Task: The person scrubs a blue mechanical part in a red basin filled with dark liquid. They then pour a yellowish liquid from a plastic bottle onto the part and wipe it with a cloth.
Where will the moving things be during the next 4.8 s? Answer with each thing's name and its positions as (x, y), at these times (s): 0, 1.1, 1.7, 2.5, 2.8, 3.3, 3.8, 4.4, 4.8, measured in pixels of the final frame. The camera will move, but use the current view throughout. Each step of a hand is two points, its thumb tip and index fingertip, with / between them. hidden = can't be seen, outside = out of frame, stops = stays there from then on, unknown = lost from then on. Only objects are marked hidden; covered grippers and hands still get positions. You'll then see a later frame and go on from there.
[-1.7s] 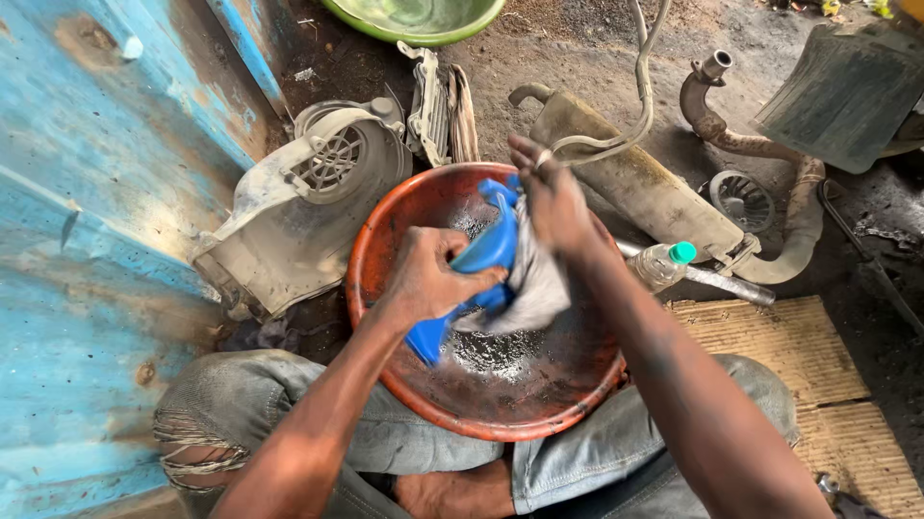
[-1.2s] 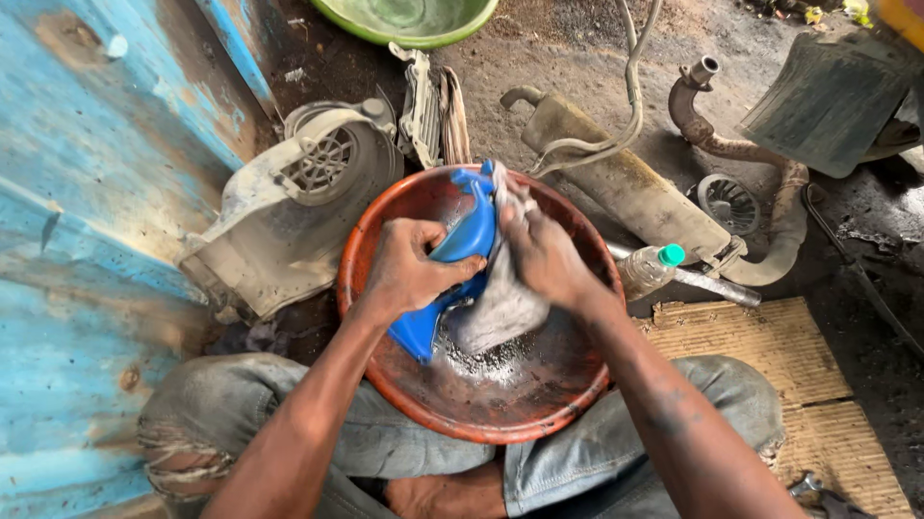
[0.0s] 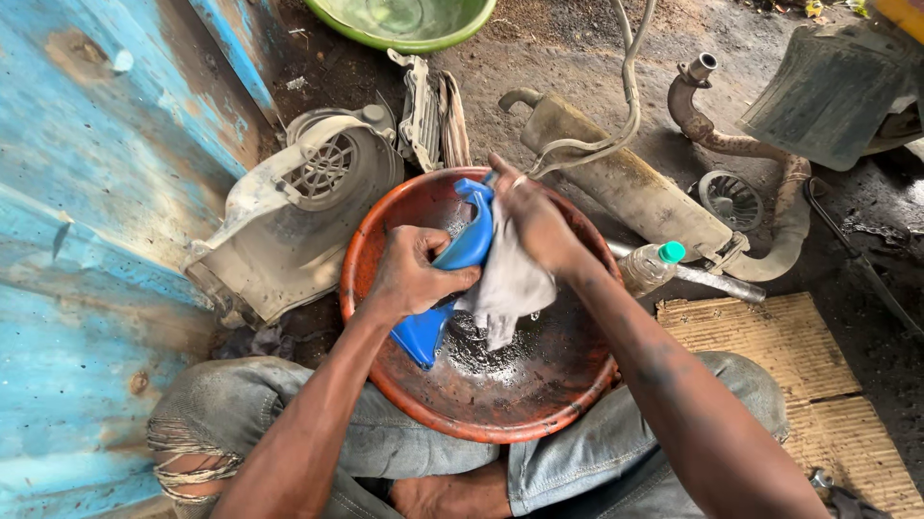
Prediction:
blue mechanical part: (456, 267) (468, 267) (459, 279) (467, 279) (482, 280) (483, 291) (471, 288) (486, 268) (481, 261)
grey cloth rag: (508, 274) (513, 267) (497, 276) (514, 274) (529, 262) (532, 254) (520, 287) (567, 285) (553, 239)
left hand: (472, 280)/(448, 282) (473, 284)/(438, 282) (474, 290)/(445, 287) (467, 293)/(442, 286) (480, 294)/(459, 291) (480, 305)/(444, 293) (480, 300)/(449, 288) (471, 285)/(462, 276) (470, 281)/(448, 275)
right hand: (505, 183)/(497, 161) (514, 190)/(516, 175) (448, 180)/(492, 217) (508, 232)/(495, 202) (540, 189)/(529, 187) (540, 162)/(538, 159) (489, 195)/(518, 230) (537, 182)/(553, 171) (555, 194)/(553, 218)

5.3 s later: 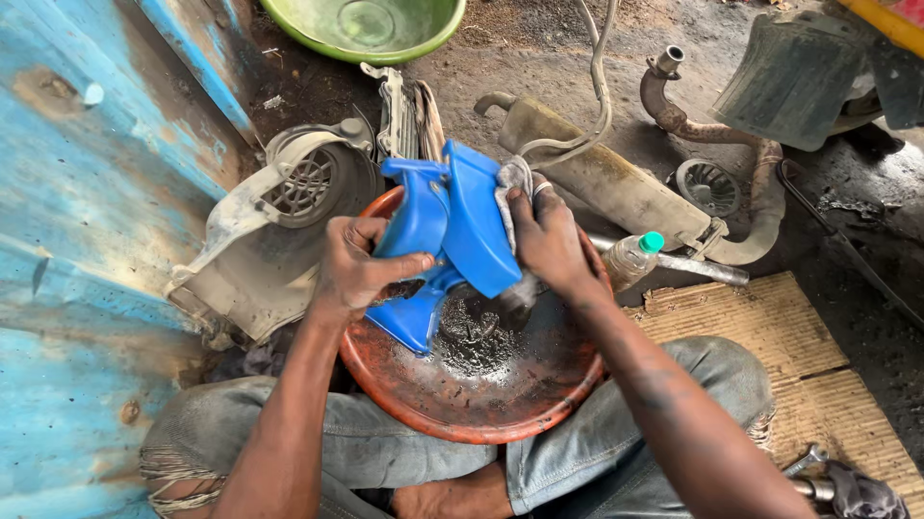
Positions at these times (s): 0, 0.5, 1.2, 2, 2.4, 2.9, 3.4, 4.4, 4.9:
blue mechanical part: (443, 238) (444, 246) (460, 168) (463, 188) (451, 180) (434, 167) (432, 205) (430, 203) (431, 197)
grey cloth rag: (517, 209) (576, 243) (521, 215) (526, 210) (573, 177) (475, 231) (546, 238) (434, 264) (449, 257)
left hand: (421, 263)/(410, 262) (423, 281)/(418, 267) (427, 228)/(400, 239) (459, 213)/(457, 254) (457, 208)/(446, 231) (432, 209)/(430, 235) (369, 213)/(418, 205) (375, 217)/(419, 206) (385, 218)/(421, 212)
right hand: (523, 196)/(524, 205) (558, 199)/(550, 191) (542, 139)/(544, 146) (523, 176)/(535, 170) (559, 133)/(573, 131) (465, 219)/(463, 185) (540, 199)/(540, 185) (454, 277)/(446, 263) (466, 273)/(460, 267)

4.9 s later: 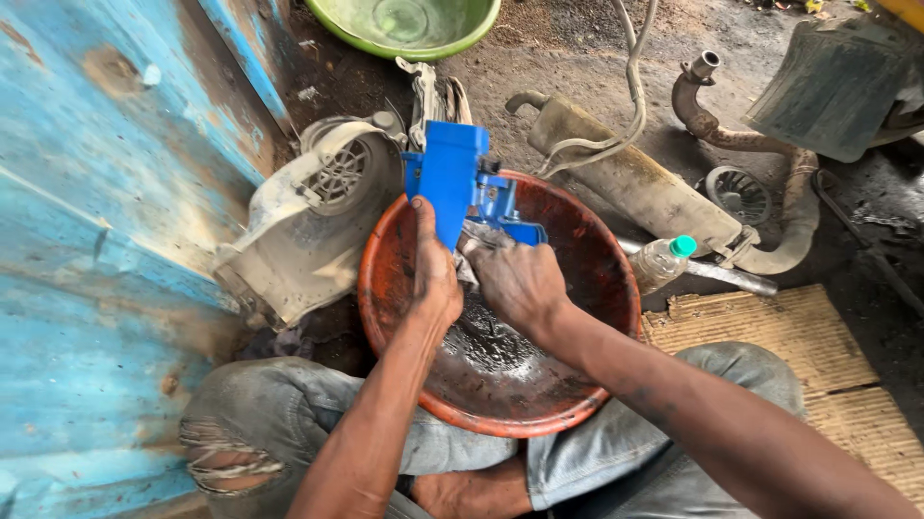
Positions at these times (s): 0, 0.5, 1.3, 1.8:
blue mechanical part: (459, 185) (425, 178) (461, 166) (483, 165)
grey cloth rag: (475, 245) (503, 262) (464, 262) (470, 260)
left hand: (415, 203)/(446, 201) (388, 200)/(437, 204) (413, 202)/(489, 206) (425, 202)/(470, 198)
right hand: (492, 262)/(485, 255) (530, 259)/(505, 235) (461, 222)/(444, 220) (478, 262)/(472, 243)

